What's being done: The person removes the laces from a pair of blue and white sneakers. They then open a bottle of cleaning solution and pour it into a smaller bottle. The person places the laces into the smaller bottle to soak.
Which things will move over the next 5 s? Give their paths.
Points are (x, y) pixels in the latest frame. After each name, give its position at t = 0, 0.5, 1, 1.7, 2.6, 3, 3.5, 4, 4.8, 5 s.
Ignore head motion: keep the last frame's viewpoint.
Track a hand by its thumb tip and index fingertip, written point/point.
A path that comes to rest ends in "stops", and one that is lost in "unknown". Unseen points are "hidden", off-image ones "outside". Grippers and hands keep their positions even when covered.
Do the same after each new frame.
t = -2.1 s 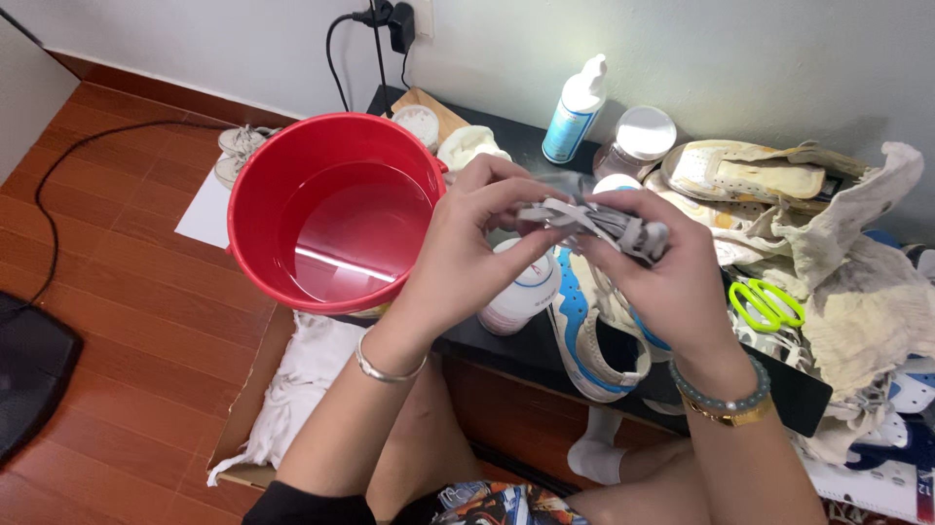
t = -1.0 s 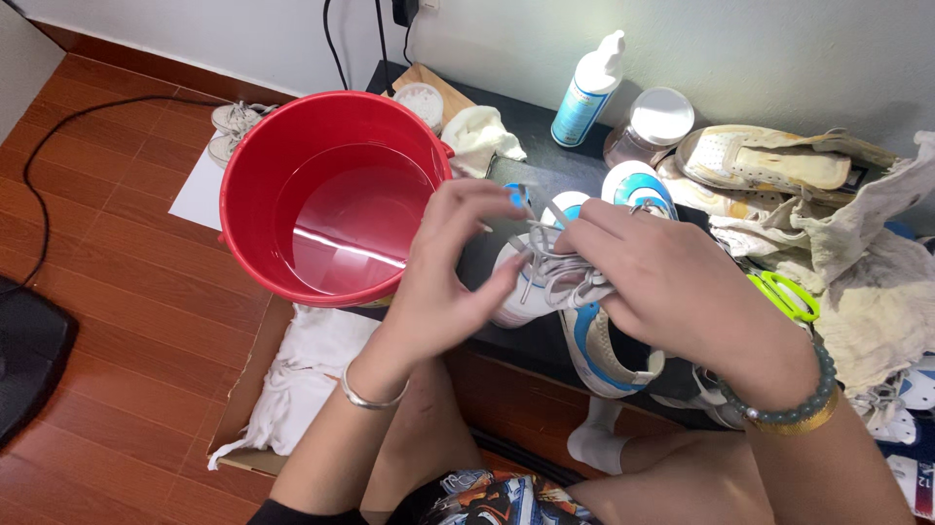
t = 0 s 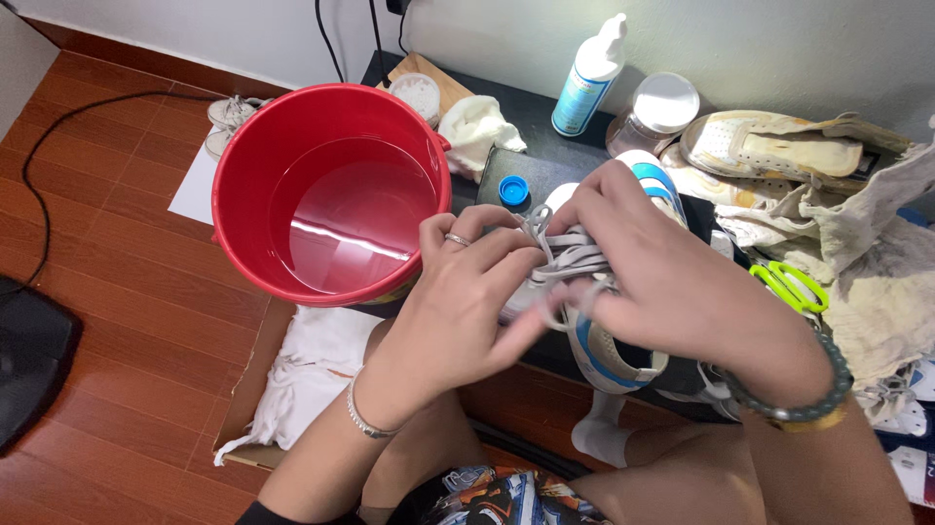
bunch of white shoelaces: (567, 260) (555, 259) (539, 276) (554, 264) (562, 268) (549, 253) (547, 259) (537, 255) stops
translucent plastic bottle with blue neck ring: (523, 289) (523, 289) (523, 289) (523, 289) (523, 289) (523, 289) (525, 275) (523, 272) (519, 273) (527, 260)
left hand: (558, 310)/(542, 258) (528, 267)/(511, 235) (536, 318)/(533, 256) (536, 269)/(535, 256) (550, 316)/(556, 222) (538, 314)/(533, 224) (546, 293)/(536, 242) (544, 318)/(510, 211) (354, 304)/(297, 266) (274, 253)/(201, 230)
right hand: (578, 289)/(563, 227) (585, 269)/(578, 235) (560, 294)/(557, 260) (556, 253)/(569, 233) (575, 291)/(570, 254) (559, 293)/(557, 261) (568, 274)/(576, 253) (550, 285)/(548, 255) (510, 313)/(540, 220) (519, 304)/(556, 203)

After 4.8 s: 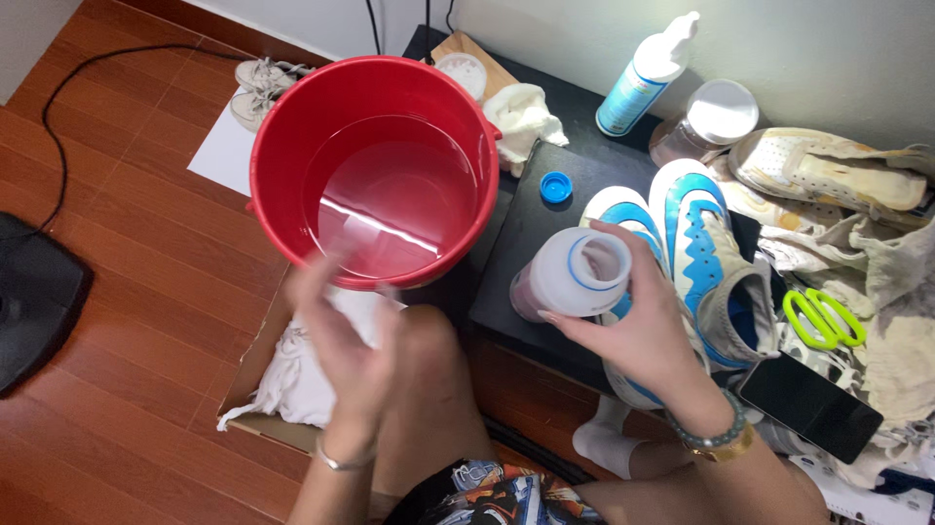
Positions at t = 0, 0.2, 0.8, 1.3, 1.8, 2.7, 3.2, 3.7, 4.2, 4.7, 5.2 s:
bunch of white shoelaces: (593, 265) (595, 258) (599, 236) (599, 282) (599, 329) (577, 272) (573, 252) hidden hidden hidden (589, 254)
translucent plastic bottle with blue neck ring: (567, 277) (576, 267) (563, 244) (569, 261) (575, 300) (560, 268) (559, 258) (558, 267) stops
white bleach bottle with blue label: (643, 82) (643, 82) (643, 82) (643, 82) (643, 82) (629, 80) (658, 56) (708, 358) (589, 455) (594, 440) (585, 405)
white pointed bottle cap: (681, 31) (681, 31) (681, 31) (681, 31) (681, 31) (669, 29) (745, 3) (864, 309) (706, 455) (691, 434) (675, 371)
left hand: (391, 294)/(338, 251) (308, 232)/(235, 202) (317, 246)/(232, 198) (298, 224)/(207, 203) (574, 325)/(558, 229) (592, 301)/(560, 219) (582, 305)/(532, 203) (721, 433)/(656, 316) outside/(612, 395) (584, 509)/(607, 379) (580, 481)/(594, 352)
right hand: (551, 318)/(594, 224) (566, 310)/(618, 208) (551, 293)/(593, 190) (558, 319)/(592, 218) (569, 352)/(593, 251) (659, 49)/(691, 4) outside/(745, 1) (769, 310)/(806, 291) (708, 484)/(665, 423) (697, 450)/(655, 408) (664, 408)/(646, 348)

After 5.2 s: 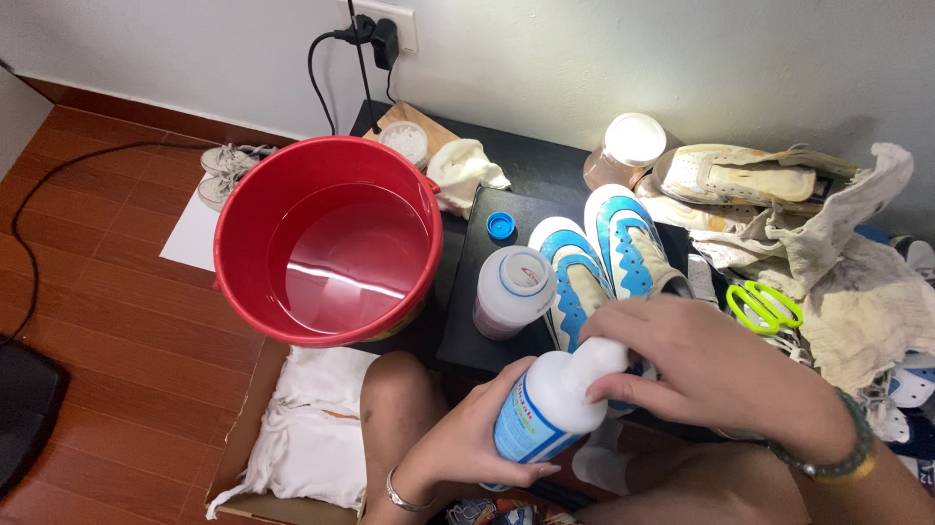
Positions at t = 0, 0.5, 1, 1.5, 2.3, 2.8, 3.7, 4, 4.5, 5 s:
white bleach bottle with blue label: (545, 410) (532, 423) (543, 404) (592, 344) (644, 286) (658, 266) (628, 239) (619, 232) (586, 235) (578, 233)
white pointed bottle cap: (603, 362) (604, 199) (518, 215) stops
left hand: (547, 479)/(546, 360) (514, 492)/(546, 382) (541, 473)/(554, 366) (636, 422)/(570, 310) (561, 346)/(482, 249) (545, 320)/(492, 246) stops
right hand: (601, 397)/(583, 348) (600, 226)/(599, 199) (515, 234)/(519, 201) (639, 426)/(633, 318) (655, 343)/(669, 239) (712, 326)/(682, 213) (692, 253)/(621, 187) (685, 234)/(606, 177) (643, 220)/(576, 176) (660, 185)/(602, 141)

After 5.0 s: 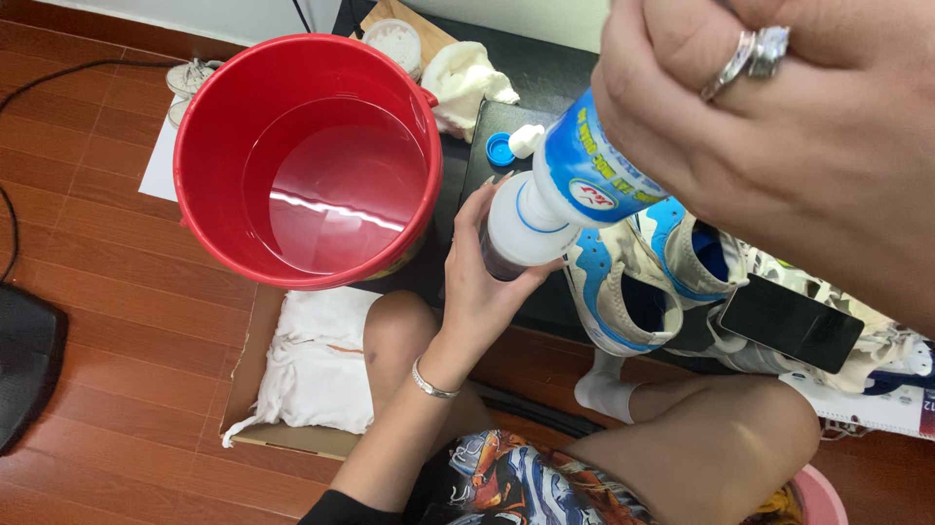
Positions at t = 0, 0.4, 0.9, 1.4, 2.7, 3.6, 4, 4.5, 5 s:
white bleach bottle with blue label: (614, 153) (612, 160) (612, 167) (608, 84) (648, 42) (599, 37) (441, 48) (393, 64) (406, 79)
left hand: (564, 264)/(490, 183) (563, 265)/(490, 185) (586, 290)/(490, 142) (641, 189)/outside (633, 148)/(588, 12) (632, 146)/outside (482, 63)/outside (407, 63)/(433, 62) (382, 44)/(422, 49)
right hand: (736, 75)/(654, 9) (742, 72)/(686, 43) (737, 95)/(667, 66) (727, 117)/outside (585, 140)/outside (591, 116)/outside (694, 73)/outside (716, 79)/(725, 11) (542, 165)/(530, 112)

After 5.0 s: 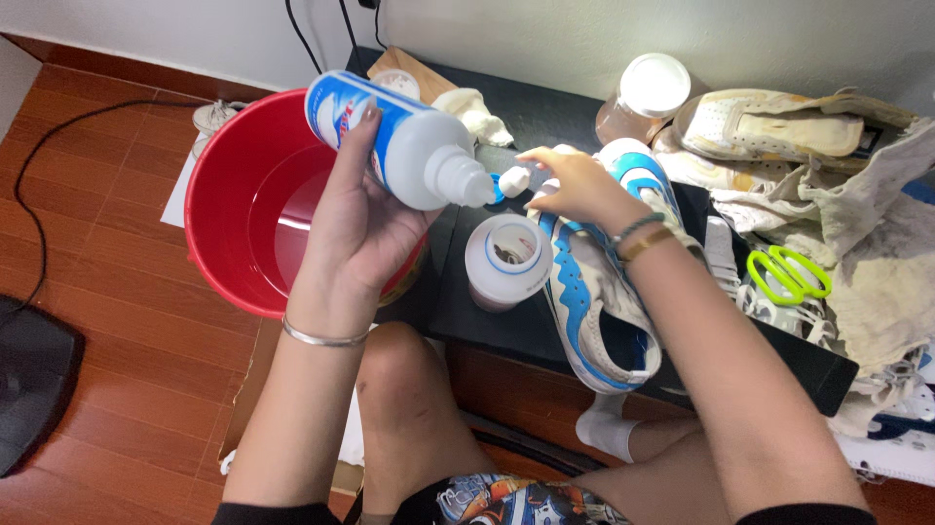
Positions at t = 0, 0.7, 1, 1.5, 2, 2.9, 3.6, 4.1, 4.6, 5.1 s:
bunch of white shoelaces: (508, 252) (508, 252) (508, 252) (508, 252) (508, 252) (508, 252) (508, 252) (533, 271) hidden hidden
translucent plastic bottle with blue neck ring: (505, 262) (505, 262) (505, 262) (505, 262) (505, 262) (505, 262) (505, 262) (520, 282) (505, 301) (513, 399)
white bleach bottle with blue label: (392, 139) (435, 112) (462, 104) (472, 102) (492, 88) (488, 81) (567, 40) (559, 117) (571, 116) (571, 116)
white pointed bottle cap: (514, 181) (593, 103) (592, 125) (608, 116) (626, 122) (609, 127) outside (615, 38) (592, 73) (592, 73)
left hand: (367, 112)/(409, 110) (409, 76)/(453, 96) (456, 77)/(481, 94) (472, 83)/(494, 93) (489, 75)/(509, 87) (507, 86)/(514, 78) (430, 88)/(474, 91) (545, 315)/(515, 236) (549, 338)/(517, 258) (534, 441)/(527, 338)
right hand: (530, 208)/(520, 158) (576, 143)/(593, 77) (588, 158)/(604, 85) (597, 129)/(632, 117) (595, 132)/(636, 121) (607, 105)/(603, 135) outside/(653, 7) (574, 78)/(589, 18) (637, 184)/(675, 94) (567, 254)/(552, 202)

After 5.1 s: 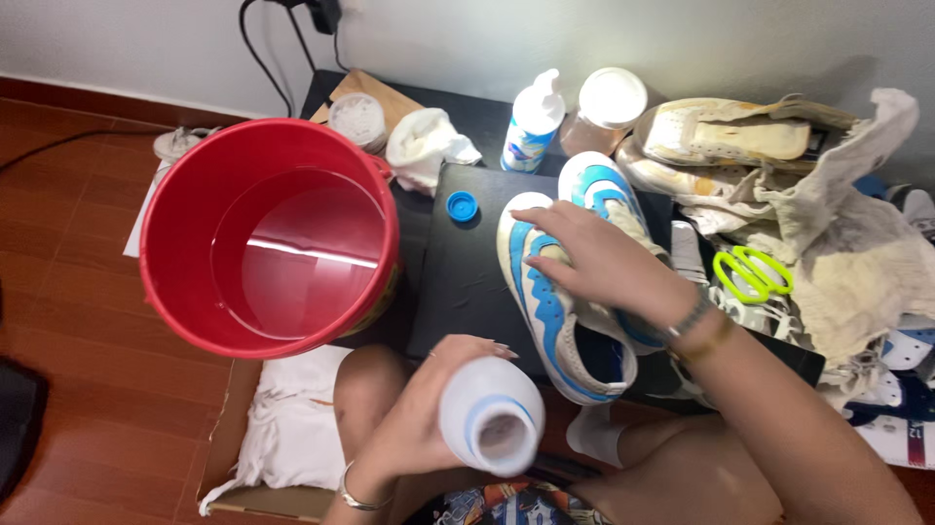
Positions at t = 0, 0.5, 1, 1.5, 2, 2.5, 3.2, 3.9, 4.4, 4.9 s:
translucent plastic bottle with blue neck ring: (486, 410) (487, 396) (480, 374) (505, 344) (491, 430) (484, 463) (527, 458) (506, 414) (503, 504) (501, 442)
blue screw cap: (462, 207) (459, 200) (505, 259) (528, 351) (548, 430) (553, 480) (585, 435) (579, 403) (562, 491) hidden
left hand: (507, 451)/(494, 350) (498, 426)/(490, 349) (507, 407)/(480, 322) (522, 389)/(499, 304) (496, 501)/(542, 399) (461, 519)/(534, 453) (538, 524)/(563, 429) (542, 457)/(513, 368) outside/(558, 482) (527, 500)/(541, 407)
right hand: (531, 263)/(514, 213) (470, 246)/(443, 206) (513, 282)/(521, 244) (544, 390)/(542, 331) (572, 455)/(526, 397) (574, 519)/(531, 476) (582, 482)/(533, 438) (569, 400)/(550, 335) outside/(509, 491) (568, 444)/(526, 402)

